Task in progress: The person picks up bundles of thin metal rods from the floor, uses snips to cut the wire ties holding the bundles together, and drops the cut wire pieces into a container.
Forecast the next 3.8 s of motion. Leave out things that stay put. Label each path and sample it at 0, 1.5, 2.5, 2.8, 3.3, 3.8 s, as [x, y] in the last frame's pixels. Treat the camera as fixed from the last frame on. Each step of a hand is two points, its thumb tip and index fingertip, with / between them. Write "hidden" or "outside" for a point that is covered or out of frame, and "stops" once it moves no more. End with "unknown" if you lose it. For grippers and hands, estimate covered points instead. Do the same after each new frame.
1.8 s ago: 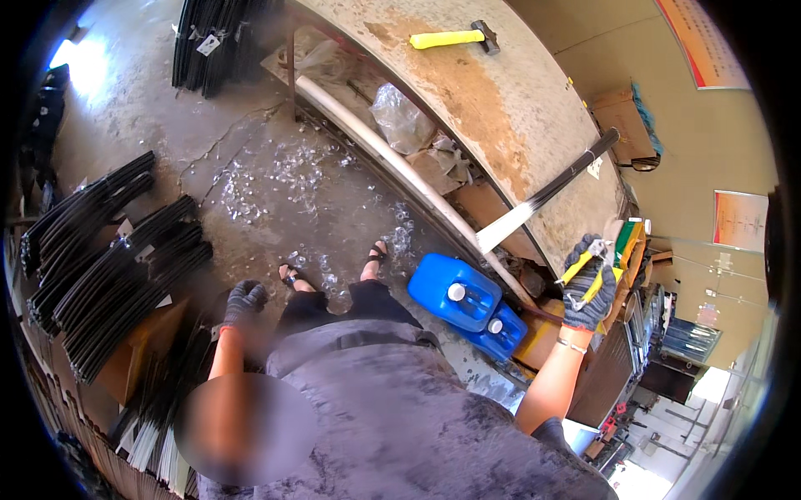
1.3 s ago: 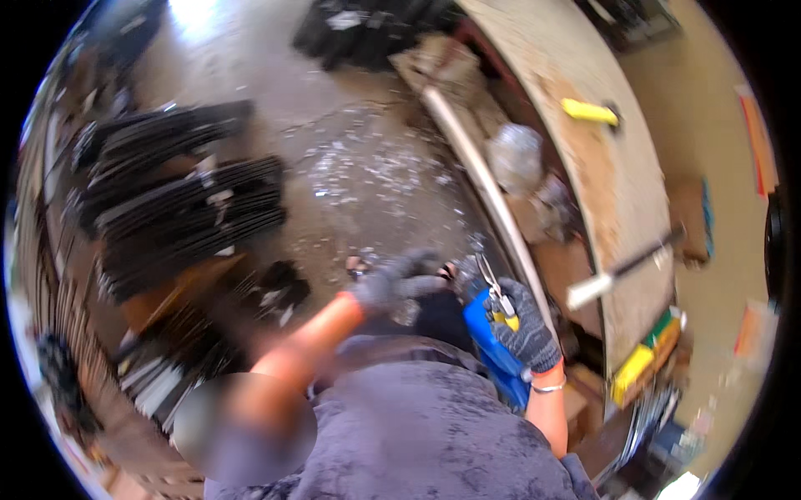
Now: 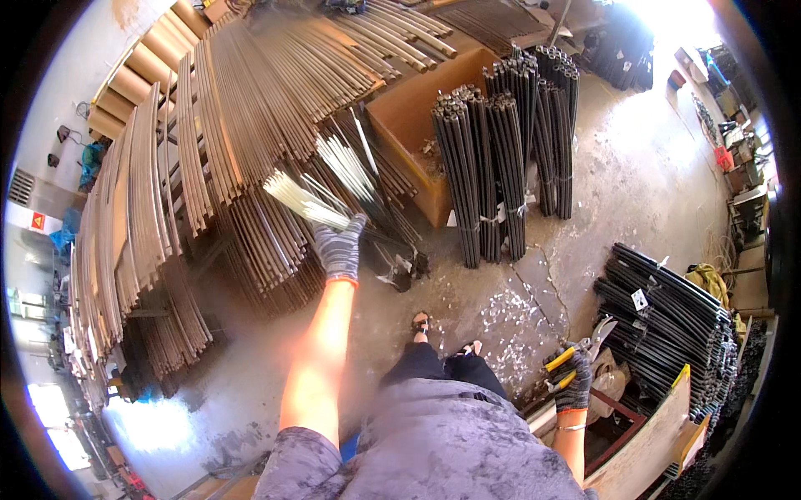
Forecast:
yellow-handled metal snips: [583, 347] [507, 248] [517, 288] [510, 286] [496, 282] [481, 278]
bundle of thin black rods with white tips: [369, 200] [466, 287] [488, 297] [491, 312] [497, 289] [450, 297]
left hand: [357, 215]/[334, 207] [448, 308]/[459, 298] [435, 304]/[416, 283] [442, 243]/[436, 209] [497, 273]/[508, 253] [473, 265]/[469, 265]
right hand: [577, 355]/[570, 345] [489, 264]/[490, 259] [522, 314]/[513, 307] [532, 313]/[520, 308] [538, 287]/[523, 284] [477, 282]/[475, 268]

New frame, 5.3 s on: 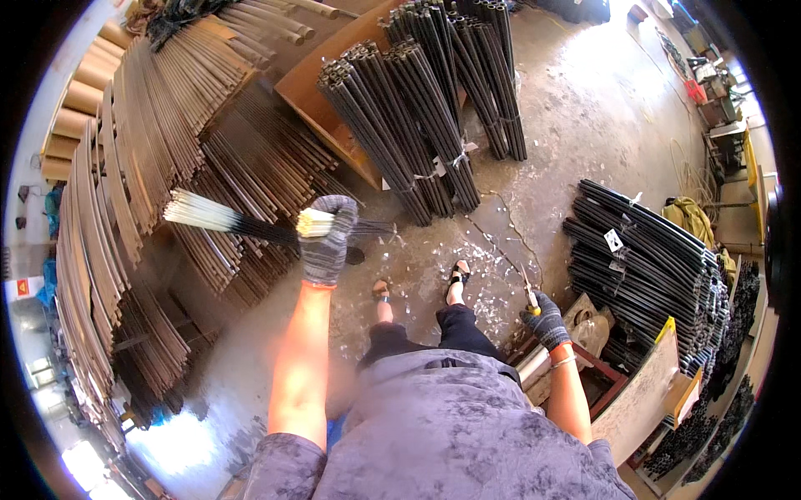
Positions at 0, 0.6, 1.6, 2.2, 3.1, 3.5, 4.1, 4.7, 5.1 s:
yellow-handled metal snips: [529, 295] [542, 294] [513, 280] [456, 271] [445, 251] [440, 241] [438, 230] [443, 220] [434, 220]
bundle of thin black rods with white tips: [338, 226] [380, 301] [384, 265] [381, 254] [365, 246] [362, 233] [361, 220] [366, 214] [368, 213]
left hand: [349, 205]/[348, 205] [393, 292]/[389, 290] [415, 274]/[409, 248] [408, 248]/[400, 240] [396, 238]/[391, 225] [394, 230]/[391, 218] [390, 219]/[387, 204] [394, 212]/[389, 199] [394, 206]/[391, 198]
right hand: [521, 312]/[530, 293] [532, 311]/[539, 295] [510, 304]/[518, 271] [475, 296]/[479, 244] [471, 265]/[465, 232] [459, 258]/[461, 229] [455, 250]/[459, 221] [463, 237]/[464, 192] [458, 239]/[450, 192]

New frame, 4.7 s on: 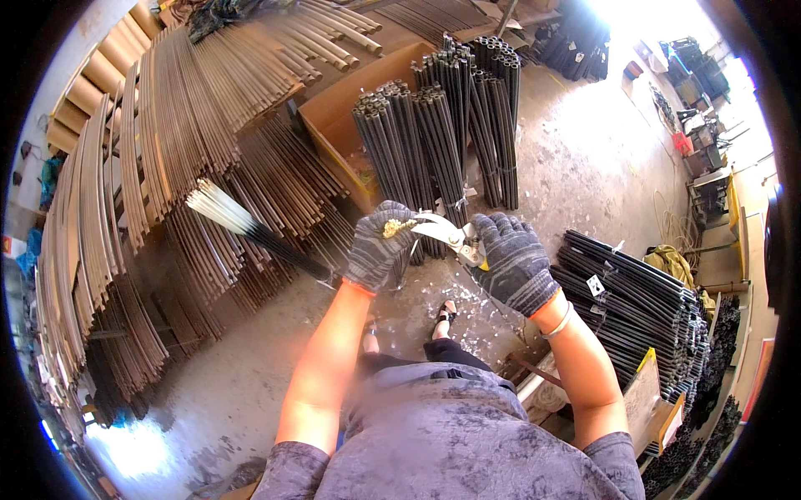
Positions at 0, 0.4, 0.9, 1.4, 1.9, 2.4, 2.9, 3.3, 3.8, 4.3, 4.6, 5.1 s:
yellow-handled metal snips: [461, 242] [455, 241] [467, 239] [479, 239] [480, 246] [487, 248] [499, 243] [488, 253] [477, 257] [473, 255] [473, 255] [481, 246]
bundle of thin black rods with white tips: [393, 231] [394, 231] [403, 228] [406, 228] [416, 234] stops
left hand: [418, 233]/[415, 220] [418, 227]/[416, 221] [428, 231]/[422, 220] [431, 231]/[424, 223] [440, 237]/[433, 229] [441, 234]/[435, 228] [435, 237]/[433, 225] [436, 245]/[434, 231] [436, 245]/[434, 232] [436, 243]/[434, 232] stops
right hand: [476, 259]/[481, 220] [474, 259]/[471, 218] [489, 252]/[485, 224] [498, 252]/[495, 231] [500, 262]/[495, 232] [504, 254]/[505, 236] [500, 269]/[505, 239] [490, 282]/[500, 245] [497, 275]/[499, 238] [497, 272]/[495, 236] [496, 272]/[495, 241] [497, 261]/[501, 241]

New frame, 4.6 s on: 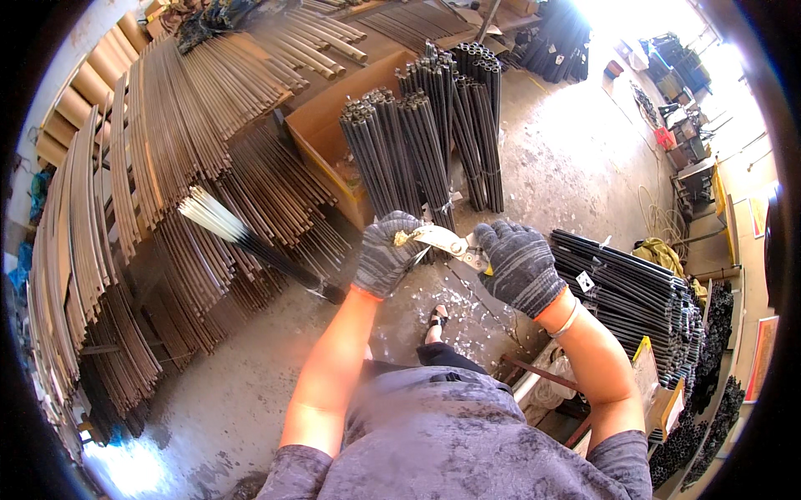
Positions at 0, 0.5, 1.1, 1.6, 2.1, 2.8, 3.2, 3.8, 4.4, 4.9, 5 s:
yellow-handled metal snips: [463, 251] [471, 243] [472, 245] [471, 253] [468, 253] [469, 252] [478, 243] [462, 247] stops

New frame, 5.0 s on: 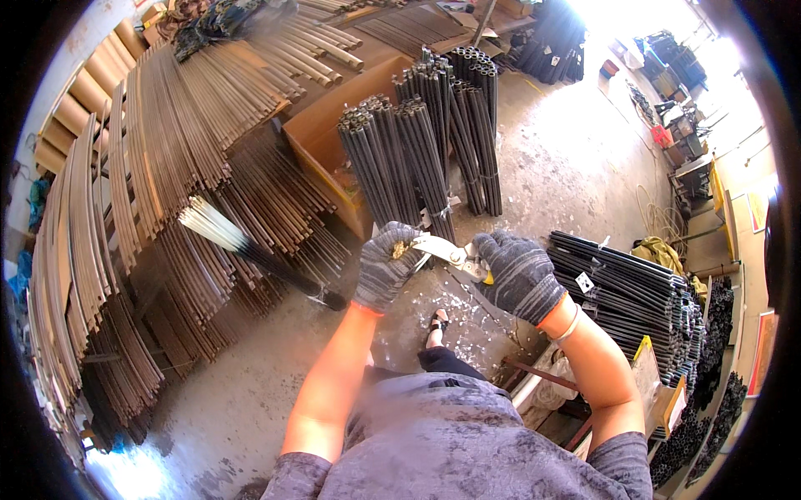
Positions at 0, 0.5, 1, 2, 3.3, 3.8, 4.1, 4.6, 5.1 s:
yellow-handled metal snips: [462, 259] [469, 256] [473, 247] [468, 254] [460, 263] [471, 264] [480, 251] [465, 263] [466, 261]

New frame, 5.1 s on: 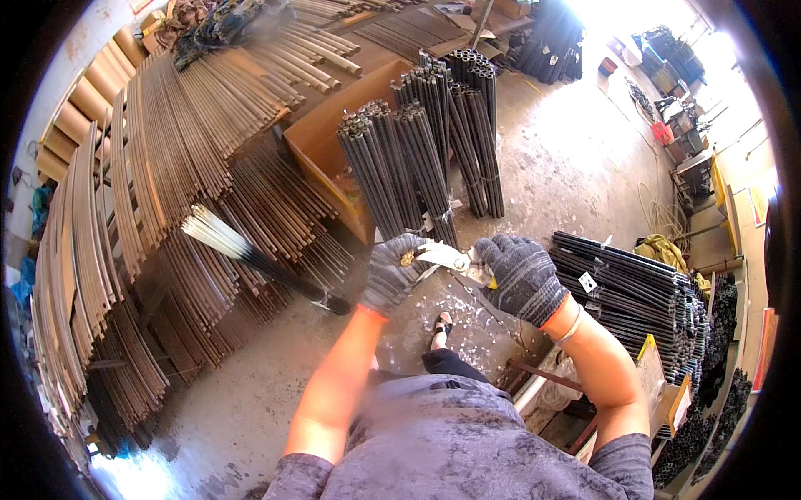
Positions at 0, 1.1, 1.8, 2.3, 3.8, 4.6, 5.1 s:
yellow-handled metal snips: [467, 265] [478, 258] [470, 272] [465, 268] [475, 249] [465, 242] [467, 218]
left hand: [432, 258]/[435, 249] [424, 266]/[423, 253] [423, 268]/[422, 256] [427, 261]/[423, 248] [429, 257]/[424, 245] [426, 243]/[418, 236] [418, 238]/[411, 231]
right hand: [486, 284]/[482, 249] [484, 282]/[490, 247] [486, 290]/[486, 253] [484, 286]/[484, 253] [494, 264]/[485, 229] [490, 253]/[479, 227] [480, 236]/[475, 203]

